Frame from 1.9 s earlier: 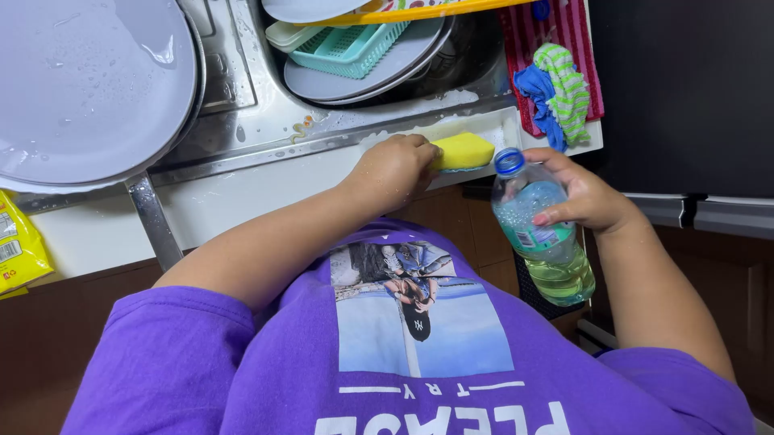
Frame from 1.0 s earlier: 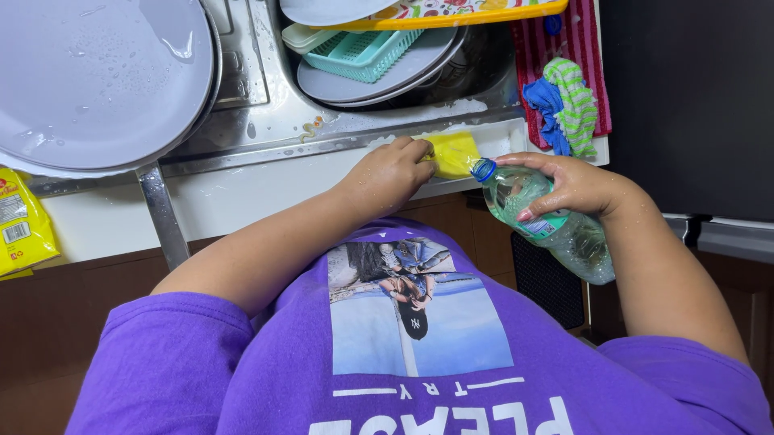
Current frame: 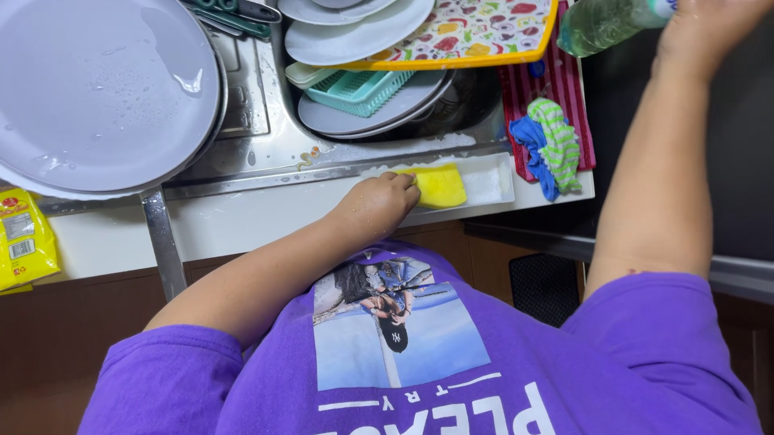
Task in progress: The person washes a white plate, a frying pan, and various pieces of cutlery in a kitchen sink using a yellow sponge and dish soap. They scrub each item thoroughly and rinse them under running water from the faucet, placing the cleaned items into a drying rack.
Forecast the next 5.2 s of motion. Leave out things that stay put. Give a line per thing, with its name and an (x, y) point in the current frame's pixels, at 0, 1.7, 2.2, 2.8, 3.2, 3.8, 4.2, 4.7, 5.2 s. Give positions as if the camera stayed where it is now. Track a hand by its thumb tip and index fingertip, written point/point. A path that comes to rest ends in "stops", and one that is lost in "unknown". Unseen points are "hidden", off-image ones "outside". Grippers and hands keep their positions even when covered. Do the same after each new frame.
plastic bottle of dish soap: (617, 22) (576, 15) stops
yellow sponge: (435, 186) (429, 168) (463, 149) (460, 148) (452, 148) (452, 148) (459, 147) stops
large gray plate: (103, 85) (103, 85) (77, 122) (78, 114) (80, 105) (64, 115) (75, 110) (74, 108) (85, 93)
right hand: outside (448, 180)/(447, 172) (481, 142)/(450, 126) (480, 148)/(453, 118) (474, 149)/(446, 118) (473, 150)/(447, 117) (479, 146)/(450, 117) stops

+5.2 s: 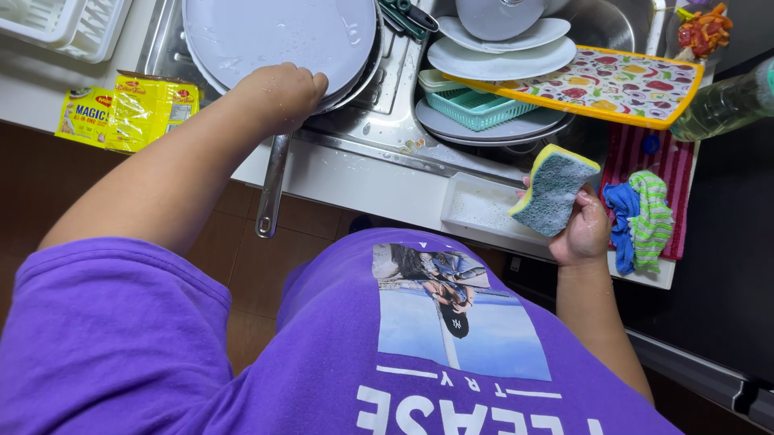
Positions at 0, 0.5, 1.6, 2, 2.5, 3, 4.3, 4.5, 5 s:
yellow sponge: (554, 190) (576, 191) (414, 127) (382, 66) (381, 50) (580, 83) (610, 40) (616, 81) outside
large gray plate: (281, 27) (385, 3) (442, 98) (445, 93) (446, 72) (482, 36) (585, 29) (600, 12) (629, 39)
left hand: (301, 102)/(305, 95) (331, 28)/(340, 15) (363, 102)/(347, 69) (356, 90)/(358, 66) (359, 70)/(351, 40) (389, 67)/(356, 34) (527, 102)/(537, 61) (513, 78)/(531, 52) (422, 56)/(427, 36)
right hand: (578, 192)/(557, 160) (588, 191)/(578, 167) (420, 151)/(412, 112) (397, 107)/(390, 61) (401, 93)/(394, 50) (563, 59)/(589, 29) (582, 58)/(631, 15) (601, 79)/(649, 45) (718, 36)/outside

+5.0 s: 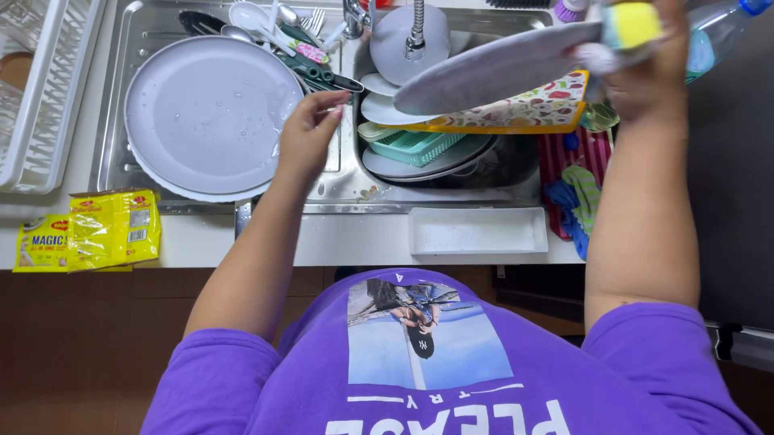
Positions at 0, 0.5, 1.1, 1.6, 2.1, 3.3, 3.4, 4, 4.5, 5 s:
yellow sponge: (633, 27) (433, 110) (425, 98) (447, 127) (379, 124) (547, 7) (545, 10) (394, 162) (316, 116) (368, 135)
large gray plate: (502, 68) (403, 100) stops
large gray plate: (214, 115) (200, 110) (182, 120) (257, 120) (386, 148) (411, 65) (410, 54) (355, 108) (393, 111) (375, 53)
left hand: (343, 113)/(343, 96) (194, 138)/(164, 123) (121, 161)/(92, 155) (181, 123)/(157, 100) (297, 144)/(302, 136) (320, 87)/(312, 67) (315, 79)/(307, 62) (279, 111)/(301, 87) (349, 162)/(349, 123) (322, 112)/(331, 90)
right hand: (568, 53)/(603, 11) (435, 109)/(425, 97) (408, 121)/(407, 83) (437, 133)/(444, 95) (389, 121)/(371, 106) (527, 21)/outside (533, 13)/outside (400, 192)/(390, 140) (323, 91)/(326, 68) (371, 142)/(386, 100)

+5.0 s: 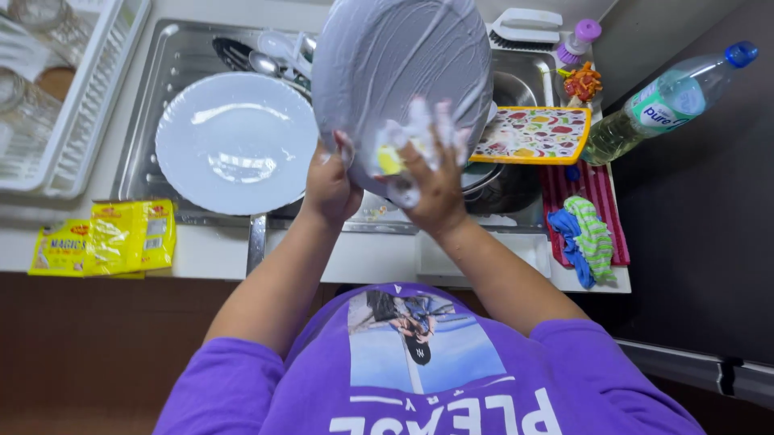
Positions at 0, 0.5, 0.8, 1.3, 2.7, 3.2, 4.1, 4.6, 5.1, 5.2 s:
yellow sponge: (393, 161) (587, 49) (461, 92) (486, 122) (465, 107) (421, 153) (406, 169) (486, 100) (356, 195) (360, 91)
large gray plate: (403, 85) (478, 83) (419, 110) (422, 122) stops
white scalloped plate: (238, 143) (238, 143) (231, 141) (224, 135) (392, 153) (407, 131) (400, 91) (386, 101) (380, 126) (390, 137)
left hand: (349, 138)/(357, 117) (330, 134)/(329, 119) (213, 169)/(171, 152) (191, 176)/(158, 181) (342, 195)/(316, 159) (360, 183)/(352, 145) (320, 131)/(336, 112) (321, 116)/(352, 110) (291, 143)/(341, 122) (311, 155)/(358, 134)
right hand: (395, 167)/(412, 129) (566, 38)/(576, 25) (467, 90)/(460, 64) (463, 155)/(487, 106) (460, 123)/(463, 78) (414, 184)/(411, 142) (410, 181)/(403, 147) (469, 115)/(477, 80) (375, 212)/(348, 183) (361, 122)/(358, 78)

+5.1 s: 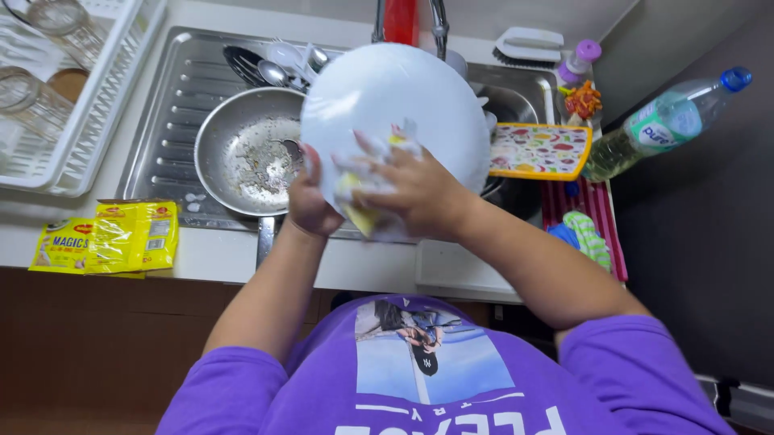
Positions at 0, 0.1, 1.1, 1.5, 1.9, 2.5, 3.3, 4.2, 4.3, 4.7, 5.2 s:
yellow sponge: (366, 199) (377, 98) (492, 84) (530, 112) (579, 68) (488, 85) (490, 114) (474, 251) (470, 251) (458, 254) (453, 260)
white scalloped plate: (395, 133) (405, 144) (414, 131) (422, 100) (441, 91) (436, 111) (435, 120) stops
steel frying pan: (260, 151) (260, 151) (260, 151) (260, 151) (260, 151) (260, 151) (260, 151) (263, 141) (262, 139) (221, 132) (199, 123)
left hand: (306, 144)/(355, 127) (325, 157)/(371, 139) (344, 150)/(367, 135) (348, 140)/(375, 120) (397, 141)/(386, 110) (373, 144)/(361, 126) (338, 154)/(335, 149) (277, 234)/(266, 237) (269, 231)/(259, 234) (226, 220)/(214, 222) (226, 186)/(200, 175)
right hand: (384, 217)/(360, 187) (375, 128)/(377, 85) (470, 110)/(492, 80) (507, 104)/(509, 93) (552, 73)/(553, 46) (479, 98)/(475, 75) (502, 110)/(479, 105) (484, 264)/(488, 247) (481, 264)/(488, 252) (475, 271)/(474, 258) (474, 275)/(467, 268)

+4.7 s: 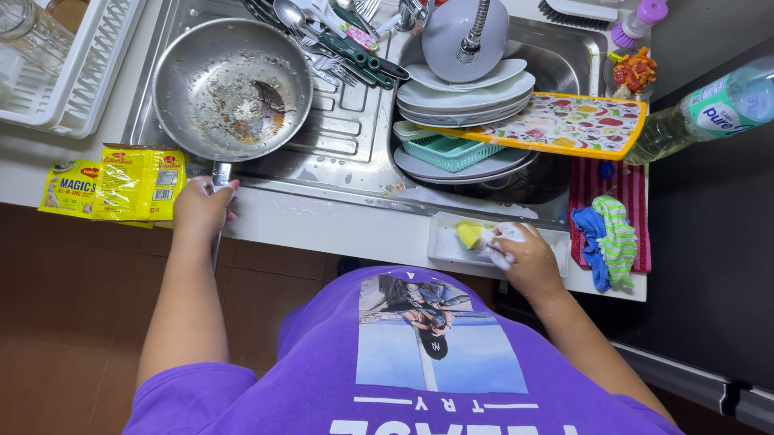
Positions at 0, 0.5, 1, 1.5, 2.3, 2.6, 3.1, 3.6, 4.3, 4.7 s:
yellow sponge: (475, 237) (470, 243) (475, 247) (473, 240) (475, 232) (469, 223) (470, 222) (548, 181) (459, 71) (484, 82)
steel frying pan: (232, 91) (211, 80) stops
black slotted serving spoon: (323, 35) (323, 35) (323, 35) (363, 23) (326, 39) (327, 43) (302, 78) (291, 146) (358, 227) (417, 244)
green-handled spoon: (316, 33) (316, 33) (316, 33) (314, 39) (315, 56) (308, 68) stops
green-handled fork: hidden hidden hidden hidden (324, 78) (321, 83) (313, 129) stops
left hand: (237, 185)/(225, 186) (237, 150)/(211, 137) (399, 83)/(407, 65) (368, 132)/(372, 121) (349, 133)/(328, 123) (340, 133)/(330, 127) (338, 138)/(331, 128) (344, 193)/(355, 161) (363, 216)/(373, 208) (369, 210)/(370, 189)
right hand: (491, 255)/(492, 242) (490, 259)/(483, 252) (495, 260)/(488, 249) (488, 254)/(488, 243) (491, 242)/(488, 232) (485, 234)/(485, 224) (489, 229)/(485, 215) (561, 184)/(549, 152) (457, 86)/(460, 66) (488, 69)/(484, 57)

